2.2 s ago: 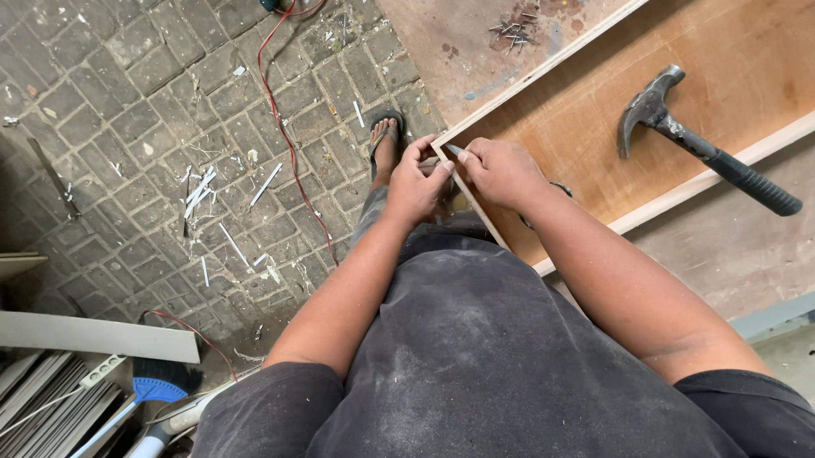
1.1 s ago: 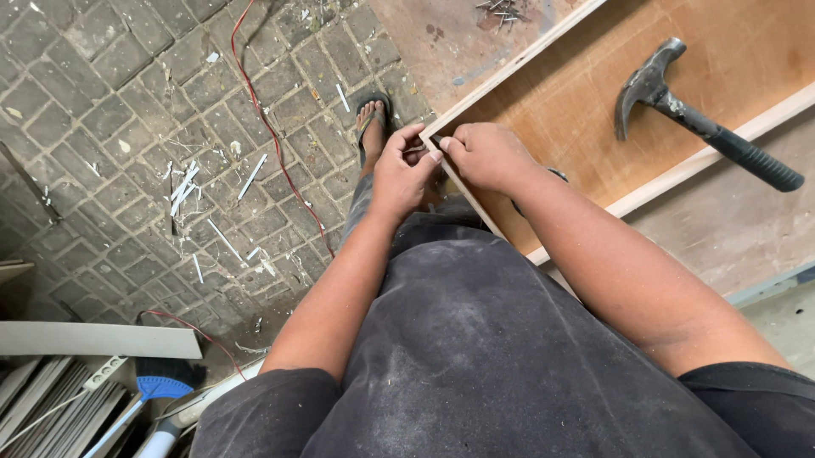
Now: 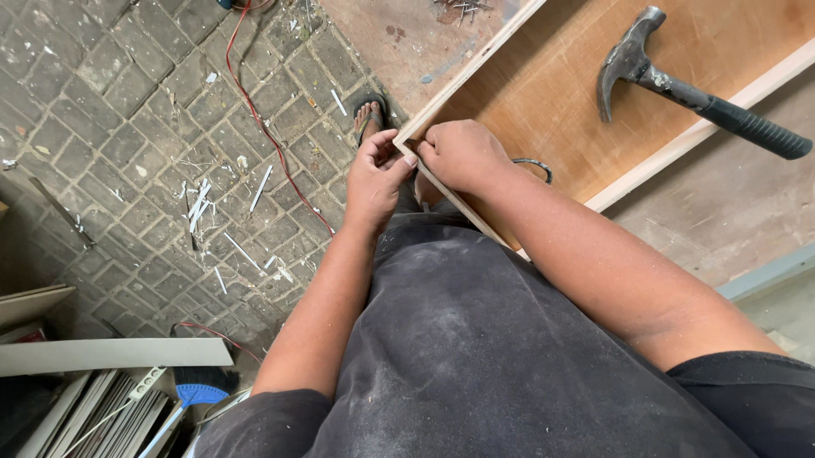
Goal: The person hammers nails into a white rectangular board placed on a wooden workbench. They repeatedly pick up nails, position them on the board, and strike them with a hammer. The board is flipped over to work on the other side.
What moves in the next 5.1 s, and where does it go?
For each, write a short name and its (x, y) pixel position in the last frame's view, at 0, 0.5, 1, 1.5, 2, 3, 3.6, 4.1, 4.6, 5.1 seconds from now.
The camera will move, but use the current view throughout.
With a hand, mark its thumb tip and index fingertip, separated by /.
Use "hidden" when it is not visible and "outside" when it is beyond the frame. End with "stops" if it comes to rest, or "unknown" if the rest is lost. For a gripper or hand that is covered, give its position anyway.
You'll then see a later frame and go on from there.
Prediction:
white-backed wooden drawer board: (605, 108) (604, 108) (605, 107) (605, 109) (610, 94) outside outside (756, 44) (751, 34) (734, 33)
claw hammer with black handle: (689, 95) (689, 95) (689, 95) (689, 95) (689, 95) (691, 269) (726, 276) stops
black-handled scissors: (532, 168) (532, 169) (533, 164) (533, 165) (563, 137) (693, 238) (606, 233) (600, 227) (609, 243) (609, 243)
left hand: (413, 155)/(395, 131) (411, 152)/(392, 130) (411, 151)/(393, 130) (413, 150)/(396, 127) (416, 146)/(391, 118) (642, 210)/(731, 181) (562, 188)/(571, 185) (565, 166)/(583, 159) (566, 166)/(567, 163) (604, 127)/(607, 128)
right hand: (424, 141)/(442, 156) (423, 140)/(440, 154) (424, 141)/(439, 153) (421, 142)/(438, 153) (546, 144)/(560, 140) (699, 244)/(710, 255) (691, 177)/(686, 197) (654, 185)/(694, 193) (556, 187)/(597, 150) (559, 184)/(613, 165)

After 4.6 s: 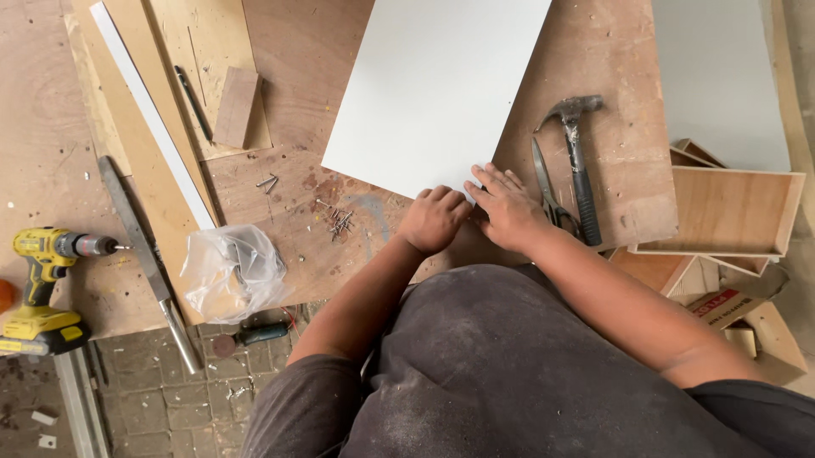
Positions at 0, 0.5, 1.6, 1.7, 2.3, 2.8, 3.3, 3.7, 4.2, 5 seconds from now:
white-backed wooden drawer board: (436, 87) (423, 103) (424, 132) (426, 133) (427, 136) (426, 133) (421, 135) (419, 133) (420, 138) (418, 141)
claw hammer with black handle: (577, 159) (577, 159) (577, 159) (577, 159) (577, 159) (577, 159) (582, 153) (519, 222) (503, 231) (509, 244)
left hand: (465, 212)/(464, 211) (444, 188)/(444, 188) (431, 189)/(435, 181) (459, 201)/(462, 195) (471, 207)/(471, 204) (474, 206)/(471, 204) (474, 205)/(472, 206) (474, 209)/(474, 203) (474, 209)/(476, 202) (470, 217)/(471, 181)
right hand: (479, 223)/(467, 187) (474, 224)/(481, 183) (472, 209)/(482, 194) (474, 208)/(481, 194) (474, 211)/(477, 198) (479, 214)/(483, 196) (580, 185)/(594, 171) (532, 264)/(539, 227) (528, 271)/(526, 236) (521, 279)/(524, 247)

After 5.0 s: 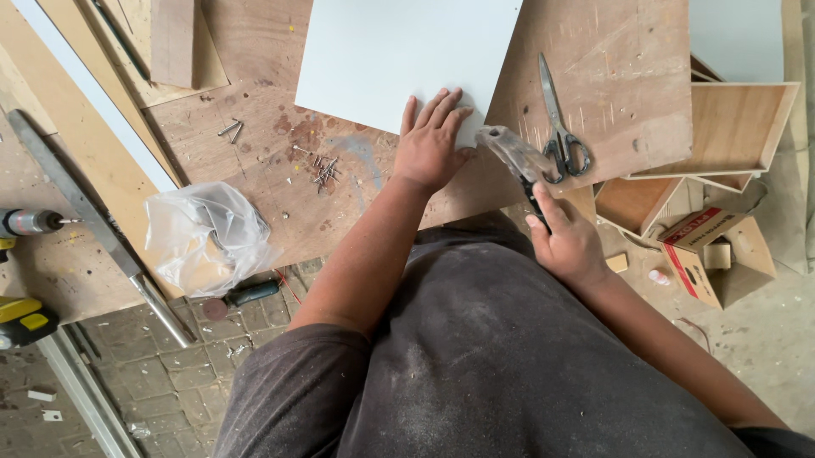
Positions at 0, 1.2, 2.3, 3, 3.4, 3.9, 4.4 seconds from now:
white-backed wooden drawer board: (407, 64) (410, 50) outside outside outside outside outside
claw hammer with black handle: (527, 182) (522, 170) (690, 121) (574, 74) (539, 65) (614, 5) (606, 14)
black-handled scissors: (559, 129) (559, 129) (538, 136) (196, 49) (206, 68) stops
left hand: (470, 154)/(470, 111) (469, 157)/(461, 112) (560, 173)/(584, 141) (270, 26)/outside (387, 132)/(343, 72) (433, 121)/(418, 83) (435, 122)/(409, 89)
right hand: (531, 218)/(534, 184) (528, 212)/(531, 179) (662, 160)/(662, 171) (556, 114)/(554, 104) (533, 106)/(539, 96) (593, 42)/(602, 36) (591, 50)/(601, 45)

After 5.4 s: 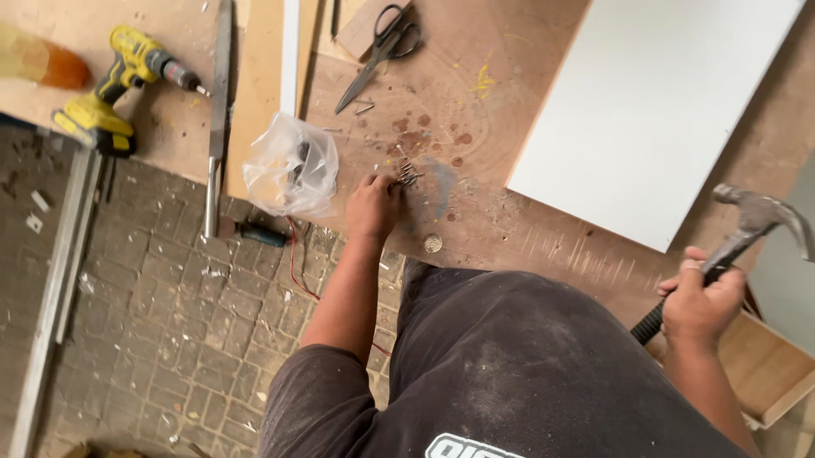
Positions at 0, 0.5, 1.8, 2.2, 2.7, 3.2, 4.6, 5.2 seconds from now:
white-backed wooden drawer board: (652, 108) (652, 108) (638, 134) (634, 134) (632, 133) (629, 134) (613, 141) (629, 128)
claw hammer with black handle: (719, 258) (723, 310) (696, 324) (690, 293) (685, 284) (677, 282) (667, 278) (671, 286)
left hand: (397, 186)/(396, 182) (394, 167)/(396, 167) (634, 237)/(636, 234) (636, 237)/(638, 234) (637, 237)/(638, 231) (640, 236)/(639, 232) (618, 241)/(644, 216) (611, 240)/(645, 215)
right hand: (694, 263)/(698, 259) (693, 311)/(696, 308) (673, 337)/(672, 326) (678, 318)/(704, 287) (674, 310)/(697, 276) (665, 309)/(685, 276) (656, 303)/(677, 275) (656, 305)/(680, 278)

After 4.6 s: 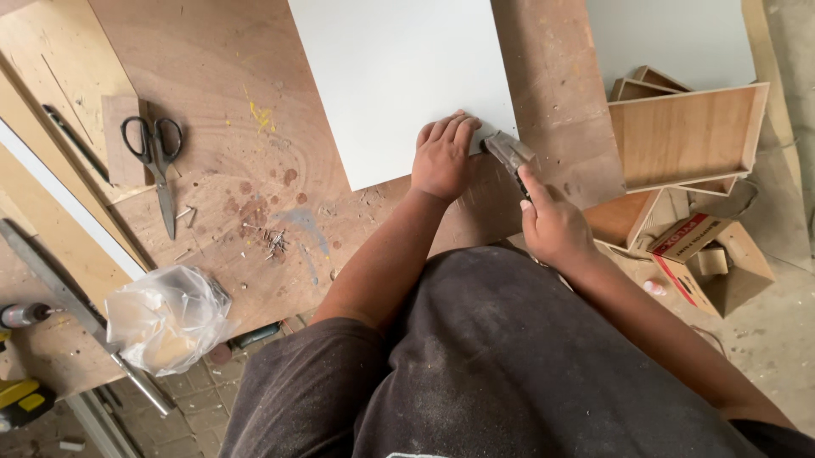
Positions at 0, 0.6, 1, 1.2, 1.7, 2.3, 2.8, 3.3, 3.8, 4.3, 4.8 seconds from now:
white-backed wooden drawer board: (405, 79) (402, 62) (403, 84) stops
claw hammer with black handle: (518, 176) (530, 176) (534, 183) (512, 174) (490, 171) (490, 164) (493, 162) (449, 186) (428, 214) (412, 215) (396, 216)
small metal nail: hidden hidden hidden hidden hidden (361, 211) (413, 246) (340, 177) (351, 181) (354, 184) (360, 183)
left hand: (477, 158)/(475, 125) (464, 168)/(471, 128) (293, 247)/(280, 235) (285, 256)/(268, 244) (276, 249)/(269, 249) (358, 216)/(367, 212) (409, 252)/(417, 244) (337, 184)/(342, 182) (348, 181)/(350, 180) (352, 188)/(351, 183) (358, 185)/(359, 179)
right hand: (526, 203)/(523, 169) (531, 200)/(532, 164) (530, 208)/(540, 169) (510, 200)/(517, 161) (492, 193)/(492, 153) (495, 187)/(493, 145) (499, 183)/(498, 144) (454, 208)/(456, 165) (436, 237)/(437, 196) (419, 241)/(421, 200) (403, 239)/(400, 199)

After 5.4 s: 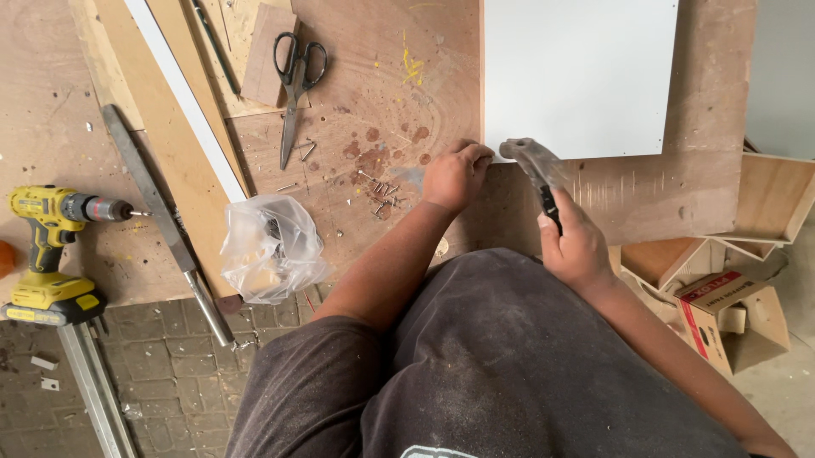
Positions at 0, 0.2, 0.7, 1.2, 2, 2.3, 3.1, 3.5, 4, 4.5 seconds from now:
claw hammer with black handle: (545, 195) (534, 191) (544, 192) (533, 190) (535, 194) (521, 186) (563, 198) (584, 202) (551, 188) (525, 179)
small metal nail: (489, 156) (487, 157) (486, 145) (487, 140) (487, 139) (487, 137) hidden hidden hidden hidden
left hand: (486, 161)/(488, 154) (487, 160)/(487, 154) (483, 153)/(485, 139) (484, 133)/(482, 136) (486, 136)/(483, 138) (482, 134)/(479, 134) (405, 150)/(405, 143) (379, 200)/(368, 191) (374, 189)/(366, 190) (355, 190)/(350, 179)
right hand: (543, 219)/(551, 184) (537, 217)/(540, 183) (543, 218)/(552, 182) (534, 218)/(538, 180) (536, 219)/(543, 184) (527, 214)/(528, 179) (561, 224)/(570, 188) (582, 225)/(594, 185) (555, 209)/(554, 180) (540, 204)/(529, 174)

